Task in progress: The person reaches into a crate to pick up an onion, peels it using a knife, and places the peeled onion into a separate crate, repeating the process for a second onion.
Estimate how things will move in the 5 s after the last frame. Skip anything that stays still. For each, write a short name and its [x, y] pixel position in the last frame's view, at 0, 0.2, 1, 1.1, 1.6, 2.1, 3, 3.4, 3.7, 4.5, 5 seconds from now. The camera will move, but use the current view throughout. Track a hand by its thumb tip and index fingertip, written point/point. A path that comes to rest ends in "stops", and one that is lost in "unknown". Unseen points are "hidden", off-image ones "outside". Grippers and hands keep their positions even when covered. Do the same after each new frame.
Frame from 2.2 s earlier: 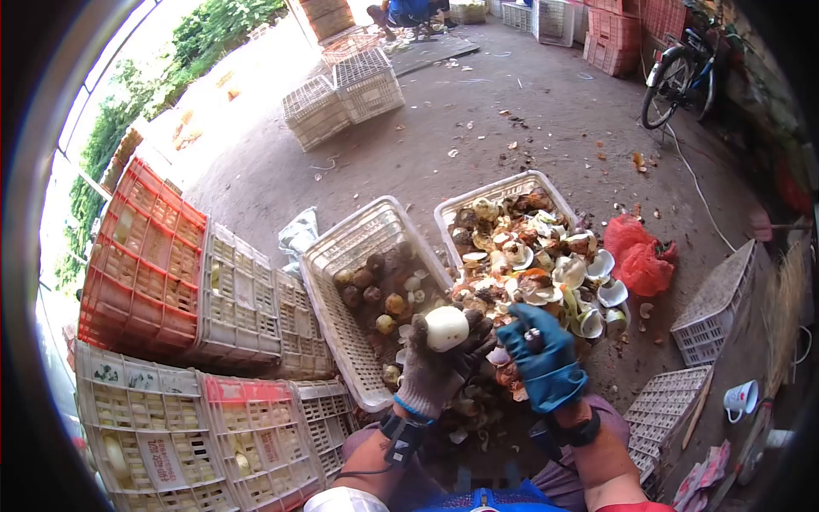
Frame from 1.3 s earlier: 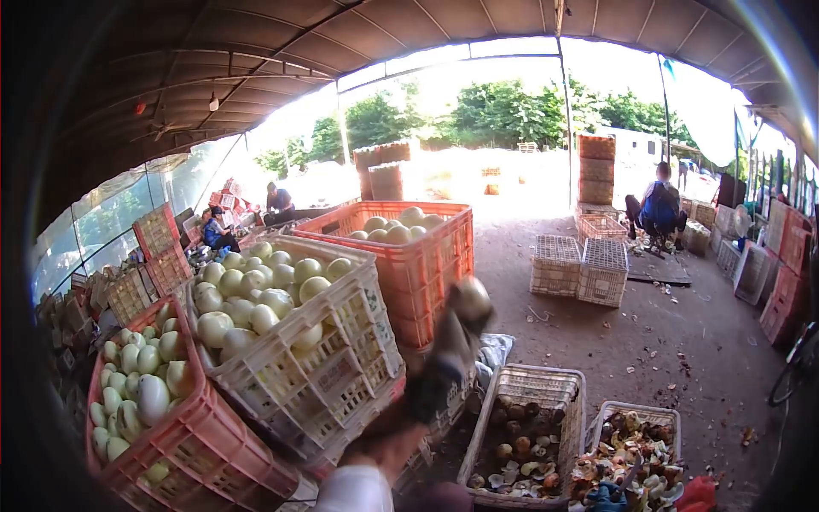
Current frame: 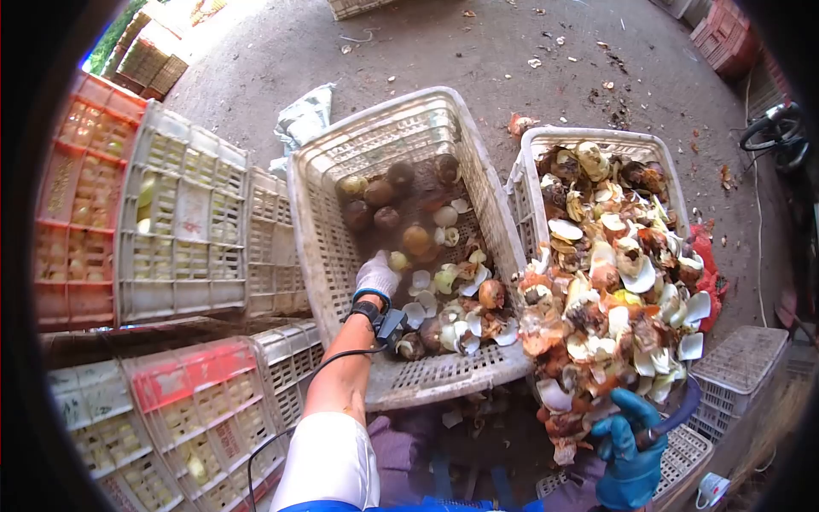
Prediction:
yellow-green onion: [399, 261] [399, 261] [517, 441] [530, 441] [543, 429] [556, 452] [564, 433] [543, 404] [554, 427] [535, 433] [568, 456]
curved knife: [678, 413] [672, 404] [579, 447] [582, 448] [563, 458] [566, 459] [634, 409] [586, 445] [586, 450] [580, 433] [615, 453]
left hand: [398, 272]/[386, 257] [408, 267]/[386, 254] [522, 478]/[531, 414] [532, 482]/[545, 416] [542, 464]/[549, 409] [556, 485]/[572, 430] [563, 476]/[566, 402] [503, 427]/[552, 389] [526, 459]/[557, 403] [516, 449]/[546, 406] [575, 487]/[576, 419]
right hand: [616, 422]/[619, 395] [611, 411]/[614, 389] [582, 453]/[594, 430] [579, 460]/[595, 433] [591, 457]/[612, 424] [597, 455]/[620, 424] [611, 430]/[618, 403] [590, 452]/[609, 425] [598, 455]/[614, 432] [600, 434]/[607, 413] [597, 475]/[607, 442]

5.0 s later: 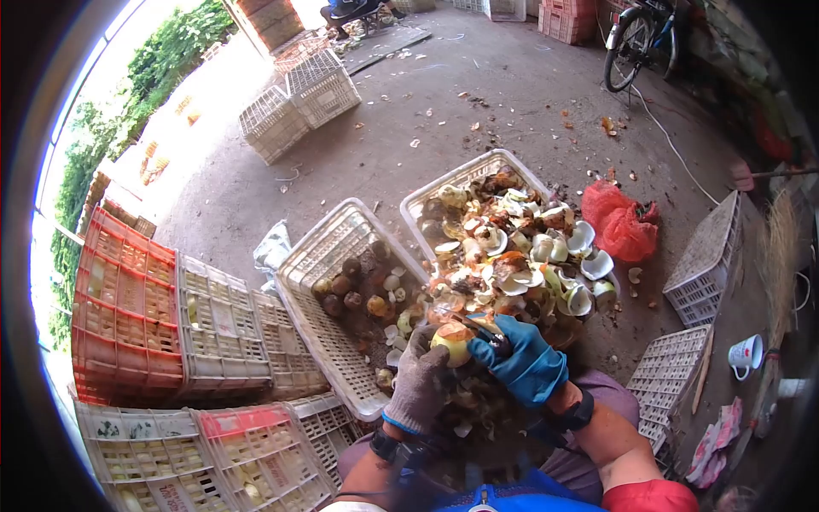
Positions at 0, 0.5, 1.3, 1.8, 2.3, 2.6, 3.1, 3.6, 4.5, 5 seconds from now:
yellow-green onion: [452, 344] [465, 343] [440, 337] [433, 333] [432, 337] [431, 338] [458, 350] [453, 345] [420, 324] [421, 327]
curved knife: [479, 329] [530, 284] [489, 345] [477, 348] [482, 343] [497, 310] [481, 340] [496, 316] [461, 342] [473, 324]
left hand: [445, 347]/[447, 323] [463, 356]/[456, 327] [451, 349]/[429, 318] [441, 341]/[426, 315] [442, 344]/[427, 322] [439, 346]/[425, 322] [463, 369]/[451, 330] [465, 359]/[450, 325] [397, 336]/[424, 319] [406, 339]/[418, 313]
right hand: [471, 345]/[471, 325] [503, 314]/[501, 315] [494, 363]/[490, 333] [495, 358]/[489, 320] [491, 355]/[484, 324] [488, 338]/[487, 334] [475, 354]/[473, 329] [492, 331]/[493, 323] [486, 344]/[473, 307] [475, 346]/[474, 326]

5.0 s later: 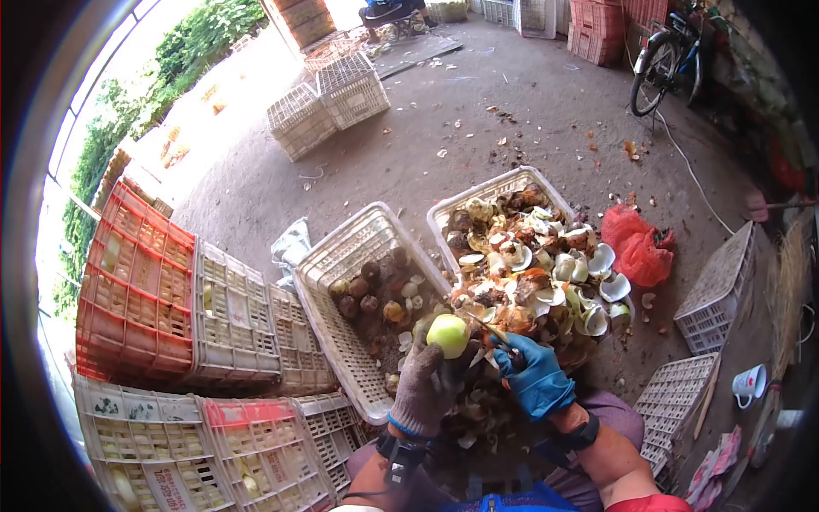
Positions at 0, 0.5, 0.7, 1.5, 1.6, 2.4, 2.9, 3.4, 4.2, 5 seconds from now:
yellow-green onion: [448, 335] [451, 338] [448, 336] [446, 340] [449, 341] [455, 346] [459, 345] [452, 354] [479, 356] [466, 352]
curved knife: [495, 337] [500, 349] [495, 354] [491, 356] [491, 357] [499, 358] [497, 353] [529, 315] [518, 327] [522, 309]
left hand: [433, 345]/[445, 321] [423, 340]/[451, 329] [421, 339]/[449, 329] [452, 348]/[445, 319] [460, 348]/[445, 319] [471, 352]/[453, 327] [468, 349]/[458, 327] [456, 355]/[455, 337] [479, 368]/[476, 338] [458, 355]/[464, 336]
right hand: [496, 358]/[496, 338] [514, 355]/[510, 319] [507, 361]/[503, 323] [513, 361]/[498, 333] [515, 361]/[498, 334] [515, 364]/[505, 331] [497, 365]/[497, 354] [498, 352]/[497, 346] [503, 342]/[505, 334] [502, 341]/[508, 318]

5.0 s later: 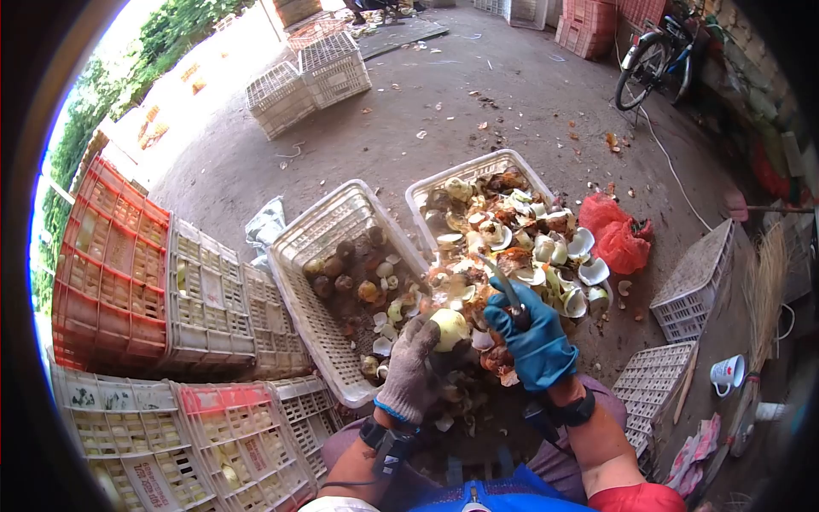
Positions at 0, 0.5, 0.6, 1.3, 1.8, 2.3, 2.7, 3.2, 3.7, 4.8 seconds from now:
yellow-green onion: [448, 329] [452, 330] [452, 329] [452, 332] [456, 332] [419, 312] [418, 314] [419, 314] [423, 317] hidden
curved knife: [505, 285] [511, 285] [513, 319] [486, 311] [510, 306] [460, 332] [457, 335] [461, 334] [476, 326] [469, 290]
left hand: [440, 332]/[445, 313] [436, 333]/[446, 314] [437, 331]/[444, 311] [469, 345]/[447, 308] [473, 348]/[453, 307] [399, 319]/[411, 299] [401, 320]/[410, 301] [405, 322]/[412, 299] [438, 329]/[414, 292] [114, 282]/[114, 271]
right hand: [486, 318]/[491, 294] [491, 315]/[494, 312] [491, 317]/[495, 312] [474, 341]/[478, 318] [493, 314]/[501, 308] [486, 334]/[474, 304] [485, 333]/[470, 303] [480, 337]/[471, 308] [478, 335]/[474, 312] [457, 331]/[453, 319]

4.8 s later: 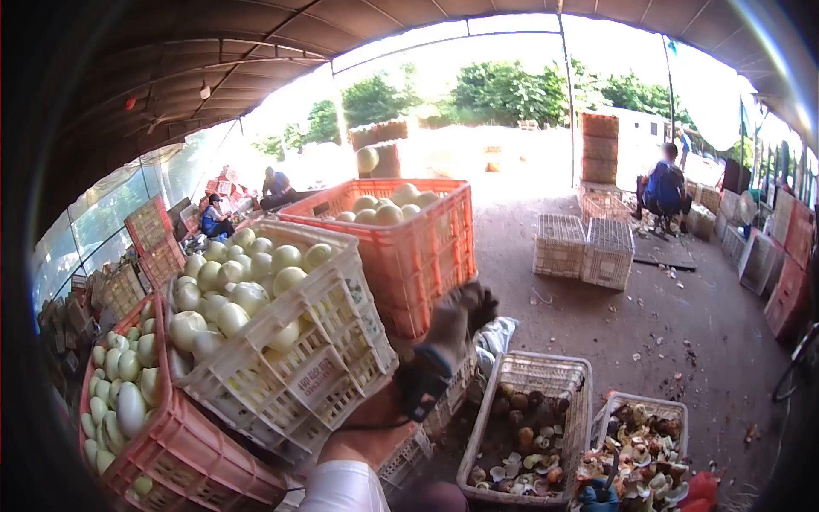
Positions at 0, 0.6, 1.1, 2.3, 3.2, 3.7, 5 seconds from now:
orange-brown onion: [526, 435] [526, 435] [529, 437] [598, 466] [597, 473] [597, 493] [595, 482]
curved knife: [613, 471] [632, 488] [641, 493] [601, 489] [595, 497] [625, 490] [595, 494]
left hand: [473, 290]/[478, 285] [512, 445]/[512, 435] [534, 446]/[525, 430] [597, 472]/[600, 457] [598, 480]/[598, 465] [593, 500]/[601, 482] [594, 498]/[596, 473]
right hand: [587, 489]/[589, 482] [608, 491]/[608, 491] [612, 493]/[611, 494] [598, 504]/[612, 488] [585, 504]/[586, 496] [610, 495]/[612, 486] [603, 507]/[620, 480]

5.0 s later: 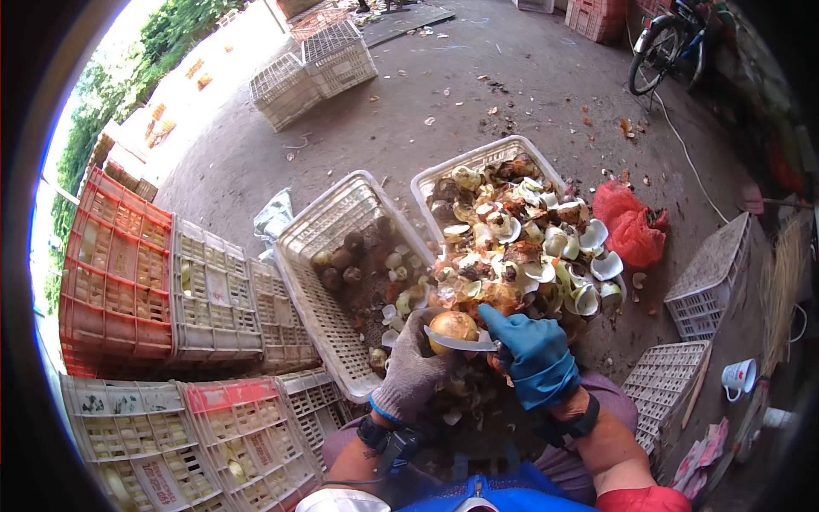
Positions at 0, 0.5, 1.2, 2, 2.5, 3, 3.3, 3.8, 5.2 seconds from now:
orange-brown onion: [452, 333] [459, 347] [433, 334] [413, 316] [419, 318] [446, 334] [452, 343] [439, 331] [444, 326]
curved knife: [470, 344] [478, 353] [501, 310] [465, 333] [503, 297] [467, 333] [495, 323] [506, 283] [479, 309]
left hand: [470, 355]/[447, 314] [476, 368]/[455, 329] [449, 352]/[425, 305] [428, 329]/[406, 298] [436, 331]/[412, 299] [464, 363]/[442, 319] [464, 362]/[452, 317] [419, 329]/[434, 307] [428, 319]/[445, 306]
right hand: [499, 347]/[487, 306] [509, 341]/[496, 313] [501, 333]/[501, 317] [482, 346]/[476, 313] [480, 326]/[483, 311] [476, 348]/[466, 309] [482, 337]/[474, 316] [493, 312]/[494, 287] [477, 323]/[487, 284]

